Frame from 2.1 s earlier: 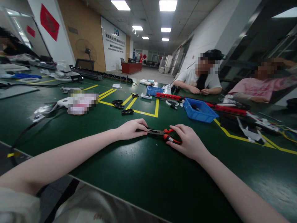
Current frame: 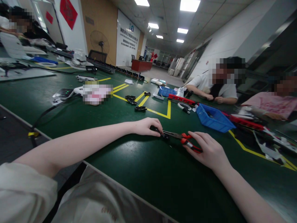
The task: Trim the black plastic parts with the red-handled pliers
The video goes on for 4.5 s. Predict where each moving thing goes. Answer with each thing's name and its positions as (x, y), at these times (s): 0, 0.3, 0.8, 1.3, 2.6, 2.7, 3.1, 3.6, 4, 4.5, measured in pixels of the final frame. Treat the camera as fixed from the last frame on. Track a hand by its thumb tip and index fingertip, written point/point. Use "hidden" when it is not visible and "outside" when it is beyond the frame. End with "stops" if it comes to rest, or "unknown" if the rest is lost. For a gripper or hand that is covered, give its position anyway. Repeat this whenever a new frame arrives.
right hand: (187, 145)/(187, 132) (186, 144)/(187, 133) (185, 146)/(184, 133) (185, 146)/(184, 135) (184, 144)/(186, 134) (183, 145)/(186, 135) (186, 145)/(186, 135) (187, 145)/(186, 137) (186, 146)/(184, 138) (185, 146)/(183, 139)

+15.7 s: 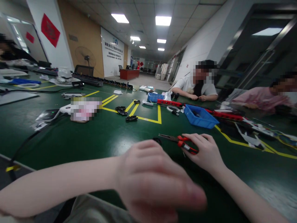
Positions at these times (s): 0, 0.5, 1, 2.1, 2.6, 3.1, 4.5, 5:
red-handled pliers: (180, 141) (174, 143) stops
right hand: (184, 145)/(183, 136) (179, 147)/(177, 137) (180, 147)/(177, 137) (179, 147)/(177, 137) stops

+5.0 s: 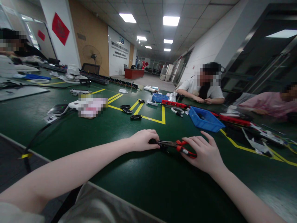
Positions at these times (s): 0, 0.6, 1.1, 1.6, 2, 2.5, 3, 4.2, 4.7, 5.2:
left hand: (159, 147)/(157, 145) (157, 145)/(156, 143) (157, 145)/(157, 143) (158, 147)/(156, 143) (158, 152)/(157, 141) (159, 153)/(165, 140) (160, 153)/(162, 136) (160, 156)/(155, 139) (161, 153)/(155, 138) (160, 155)/(158, 135)
right hand: (183, 149)/(182, 141) (184, 148)/(183, 140) (181, 150)/(181, 142) (183, 150)/(183, 142) (182, 151)/(182, 143) (183, 150)/(182, 142) (183, 151)/(182, 142) (184, 150)/(180, 140) (179, 153)/(176, 140) (179, 152)/(176, 141)

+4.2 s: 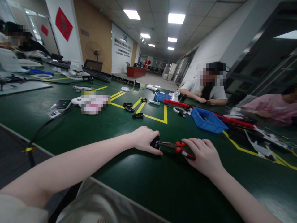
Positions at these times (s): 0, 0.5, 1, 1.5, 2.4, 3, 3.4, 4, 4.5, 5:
right hand: (187, 151)/(182, 140) (181, 153)/(179, 139) (181, 152)/(178, 141) (180, 153)/(179, 142) (181, 149)/(181, 138) (183, 150)/(181, 138) (181, 152)/(180, 143) (182, 152)/(179, 141) (184, 149)/(181, 136) (186, 148)/(181, 134)

